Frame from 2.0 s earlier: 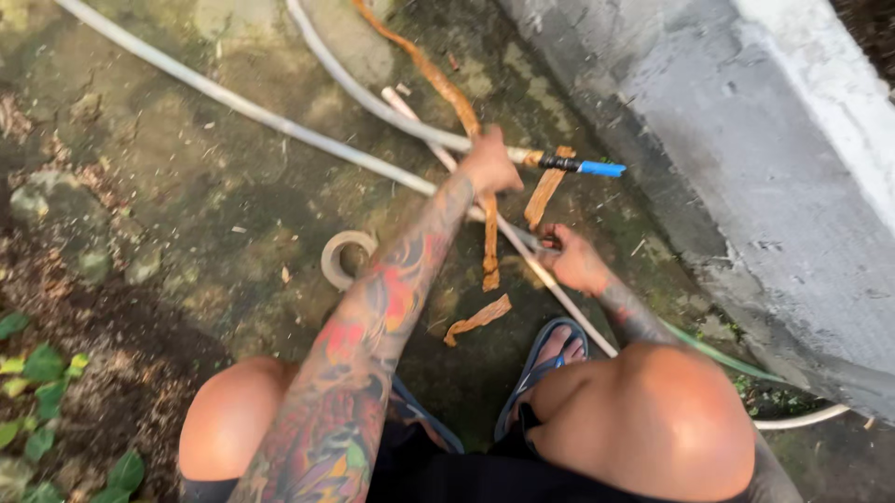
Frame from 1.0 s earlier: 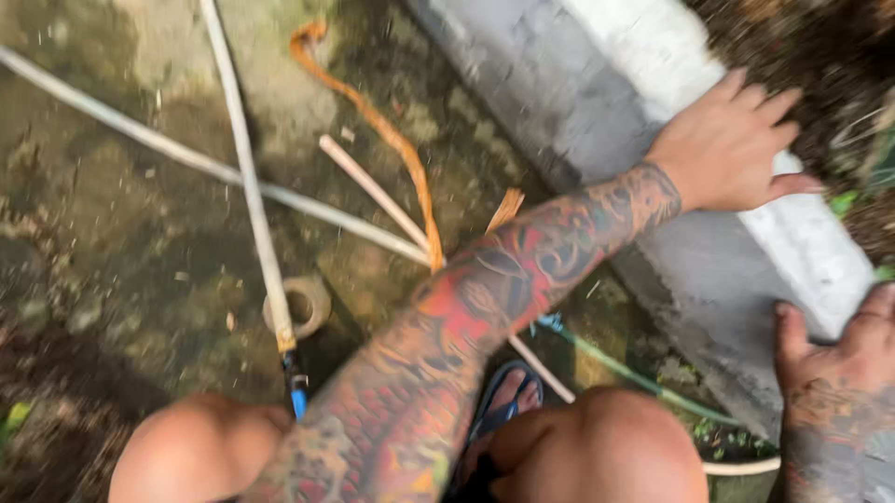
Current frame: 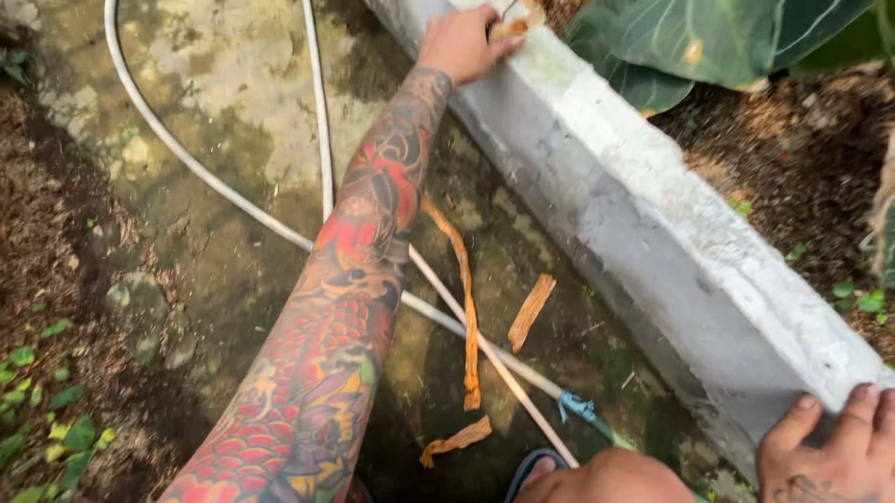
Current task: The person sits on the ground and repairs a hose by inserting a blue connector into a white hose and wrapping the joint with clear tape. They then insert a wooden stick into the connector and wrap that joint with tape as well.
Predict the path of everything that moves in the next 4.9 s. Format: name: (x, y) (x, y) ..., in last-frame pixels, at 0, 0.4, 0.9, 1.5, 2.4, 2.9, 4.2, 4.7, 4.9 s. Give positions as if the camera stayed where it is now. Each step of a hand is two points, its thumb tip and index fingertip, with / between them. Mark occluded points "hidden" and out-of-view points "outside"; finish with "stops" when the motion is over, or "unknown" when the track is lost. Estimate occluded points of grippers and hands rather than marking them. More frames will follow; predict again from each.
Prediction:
white hose with blue connector: (327, 189) (327, 189) (327, 189) (327, 189) (450, 328) (487, 328) (470, 288) (490, 303) (477, 319)
wilted yellow-green leaf: (515, 22) (460, 131) (449, 353) (462, 346) (485, 320) (540, 321) (515, 279) (546, 297) (535, 307)
thin wooden stick: hidden (510, 29) hidden hidden (394, 406) stops
left hand: (546, 29)/(505, 17) (480, 63)/(471, 68) (462, 311)/(476, 311) (345, 348)/(372, 331) (486, 325)/(484, 319) (480, 314)/(479, 311) (444, 280)/(434, 280) (453, 292)/(446, 287) (483, 329)/(497, 297)
right hand: (818, 430)/(861, 413) (820, 423)/(865, 408) (467, 352)/(448, 326) (471, 338)/(448, 330) (496, 369)/(483, 337) (524, 337)/(545, 327) (529, 309)/(544, 308) (558, 299)/(582, 300) (544, 304)/(562, 311)

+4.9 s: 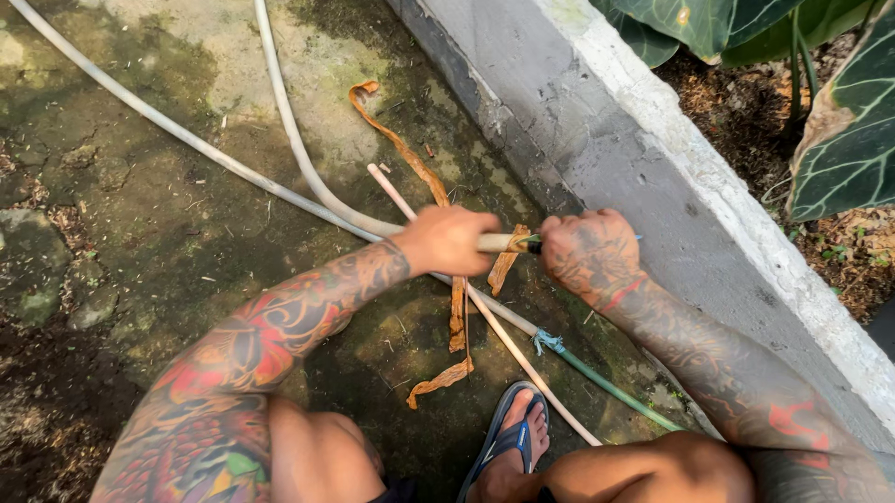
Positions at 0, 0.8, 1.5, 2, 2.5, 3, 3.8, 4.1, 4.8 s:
white hose with blue connector: (496, 243) (465, 231) (483, 257) (492, 245) (493, 249) (477, 218) (431, 185) (352, 155) (376, 168)
wilted yellow-green leaf: (537, 242) (699, 190) (605, 295) (559, 254) (595, 308) (589, 224) (586, 139) (719, 22) (461, 129)
left hand: (484, 265)/(494, 235) (499, 257)/(490, 240) (502, 277)/(487, 259) (506, 266)/(489, 249) (496, 251)/(488, 247) (500, 244)/(485, 223) (429, 151)/(443, 182) (344, 79)/(366, 150) (379, 115)/(393, 98)
right hand: (547, 238)/(564, 244) (658, 194)/(691, 199) (534, 283)/(564, 273) (552, 280)/(570, 261) (533, 280)/(544, 271) (574, 249)/(565, 207) (591, 127)/(551, 133) outside (405, 208)/(411, 149)

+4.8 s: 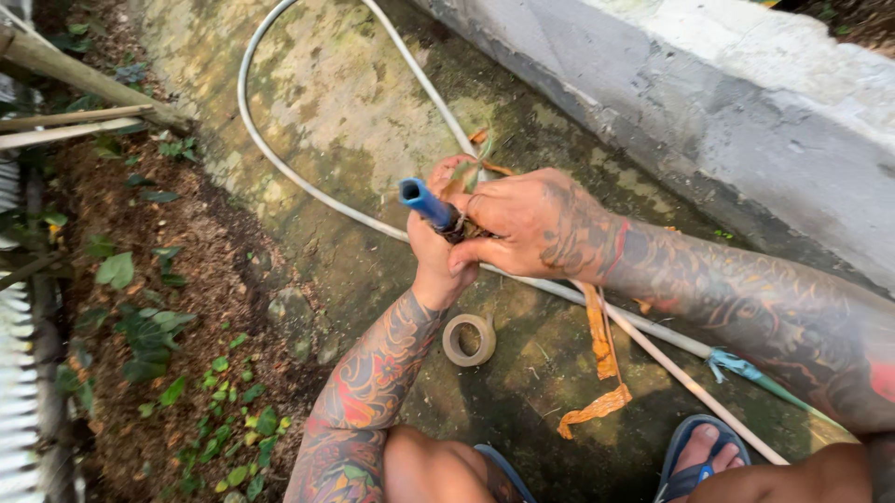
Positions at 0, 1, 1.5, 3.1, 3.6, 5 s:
white hose with blue connector: (454, 226) (663, 197) (633, 170) hidden (531, 187) (689, 250)
roll of clear tape: (468, 340) (468, 340) (468, 340) (468, 340) (467, 342) (735, 329)
wilted yellow-green leaf: (468, 196) (665, 170) (630, 157) (670, 289) (670, 289) hidden
left hand: (447, 183)/(463, 162) (634, 227)/(636, 216) (618, 189)/(619, 193) unknown
right hand: (456, 266)/(451, 216) (680, 234)/(653, 167) (620, 130)/(618, 136) (474, 376)/(510, 382) (458, 333)/(486, 333) (692, 352)/(799, 329)

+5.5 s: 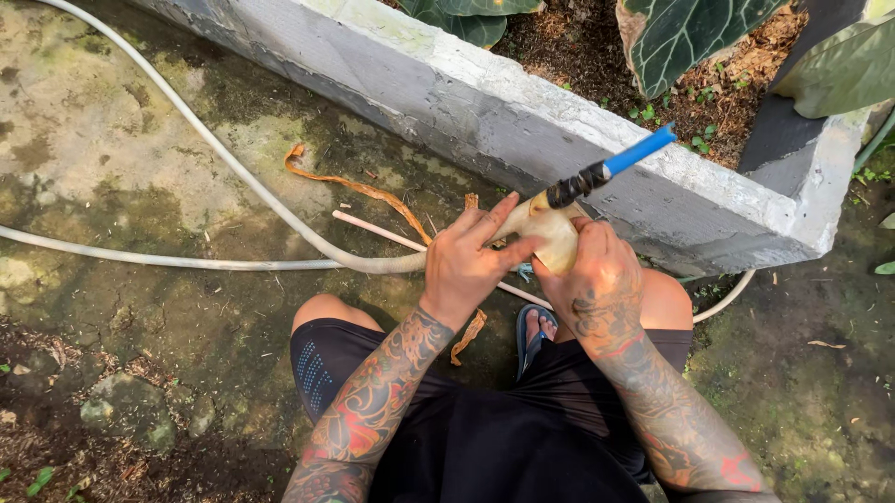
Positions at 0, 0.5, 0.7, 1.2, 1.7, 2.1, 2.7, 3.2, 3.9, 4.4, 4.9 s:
white hose with blue connector: (524, 211) (506, 213) (517, 211) (543, 239) (533, 273) (524, 220) (501, 193) (508, 222) (512, 218) (525, 261) (505, 286)
roll of clear tape: (551, 240) (546, 243) (556, 238) (537, 191) (523, 221) (534, 185) (526, 257) (548, 285) (546, 277) (542, 215) (489, 242)
left hand: (534, 248)/(525, 207) (524, 221)/(493, 232) (531, 221)/(500, 226) (550, 247)/(538, 245) (538, 285)/(539, 247) (540, 244)/(543, 227) (498, 214)/(484, 175) (512, 254)/(517, 191) (514, 219)/(512, 226) (525, 261)/(517, 273) (519, 298)/(525, 275)
right hand: (538, 253)/(574, 226) (533, 268)/(542, 225) (543, 260)/(560, 236) (556, 243)/(555, 217) (579, 220)/(544, 214) (513, 183)/(547, 190) (529, 315)/(516, 281) (555, 349)/(540, 322) (551, 325)/(551, 282) (554, 288)/(552, 239) (542, 276)/(498, 263)

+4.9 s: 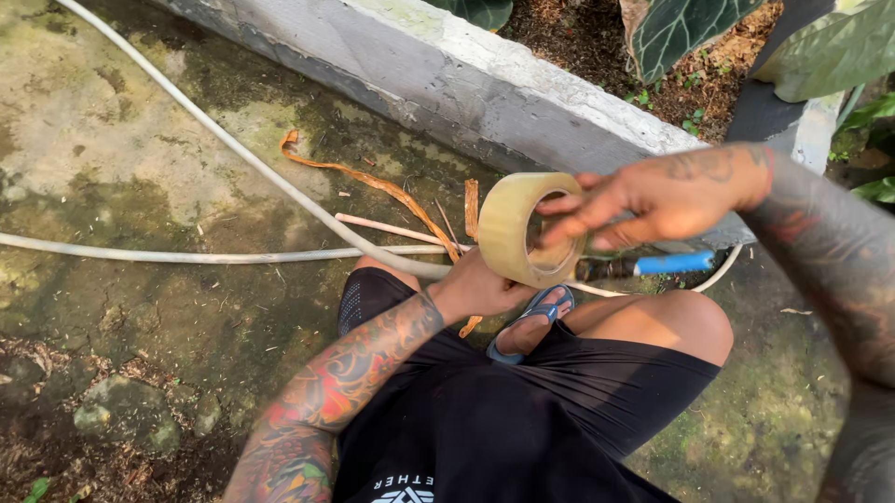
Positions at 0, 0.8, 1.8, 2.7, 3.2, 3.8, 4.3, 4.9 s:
white hose with blue connector: (531, 272) (568, 214) (581, 248) (543, 248) (559, 237) (554, 245) (537, 273) (483, 284)
roll of clear tape: (531, 229) (602, 253) (604, 235) (567, 206) (584, 199) (587, 191) (546, 199) (490, 289)
left hand: (546, 283)/(551, 260) (562, 230)/(574, 200) (565, 270)/(579, 237) (552, 265)/(549, 267) (559, 234)/(526, 196) (573, 265)/(567, 225) (540, 290)/(546, 266) (518, 291)/(547, 257)
right hand: (587, 261)/(538, 250) (615, 229)/(581, 247) (598, 281)/(597, 262) (586, 245)/(582, 231) (585, 240)/(588, 224) (586, 232)/(593, 220) (560, 249)/(566, 226) (557, 249)/(509, 267)

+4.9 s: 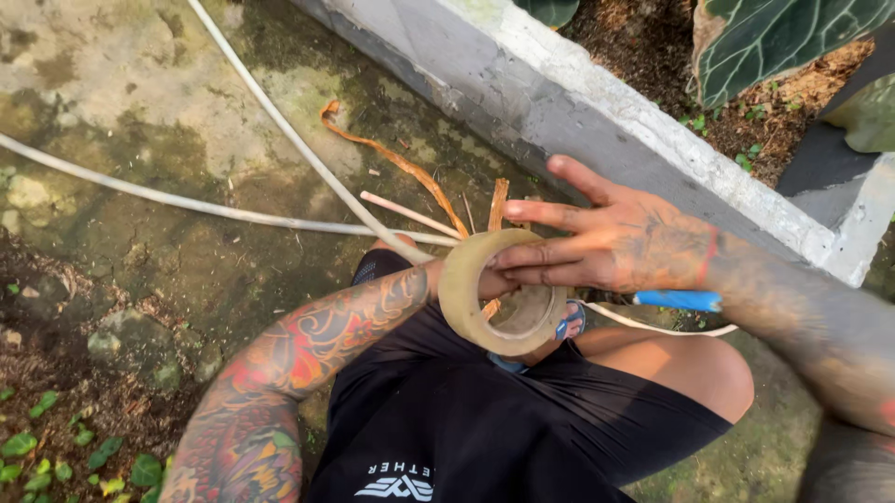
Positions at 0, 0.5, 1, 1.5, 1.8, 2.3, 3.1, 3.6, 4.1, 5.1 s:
white hose with blue connector: (496, 284) (644, 167) (639, 210) (638, 198) (635, 214) (563, 291) (574, 331) (622, 228) (663, 260) (576, 316)
roll of clear tape: (503, 291) (673, 224) (638, 267) (654, 247) (664, 217) (594, 223) (569, 305) (608, 293) (668, 326) (596, 270)
left hand: (532, 298)/(568, 268) (609, 181)/(675, 164) (598, 233)/(669, 197) (623, 186)/(597, 188) (587, 221)/(585, 217) (545, 315)/(554, 302) (566, 334)/(616, 300) (597, 247)/(653, 228) (640, 278)/(685, 243) (571, 336)/(579, 329)
right hand: (580, 262)/(527, 271) (700, 281)/(713, 228) (645, 243)/(618, 248) (648, 241)/(639, 229) (638, 251)/(637, 239) (590, 280)/(598, 267) (633, 324)/(575, 307) (673, 302)/(640, 300) (658, 325)/(643, 314) (665, 296)/(628, 286)

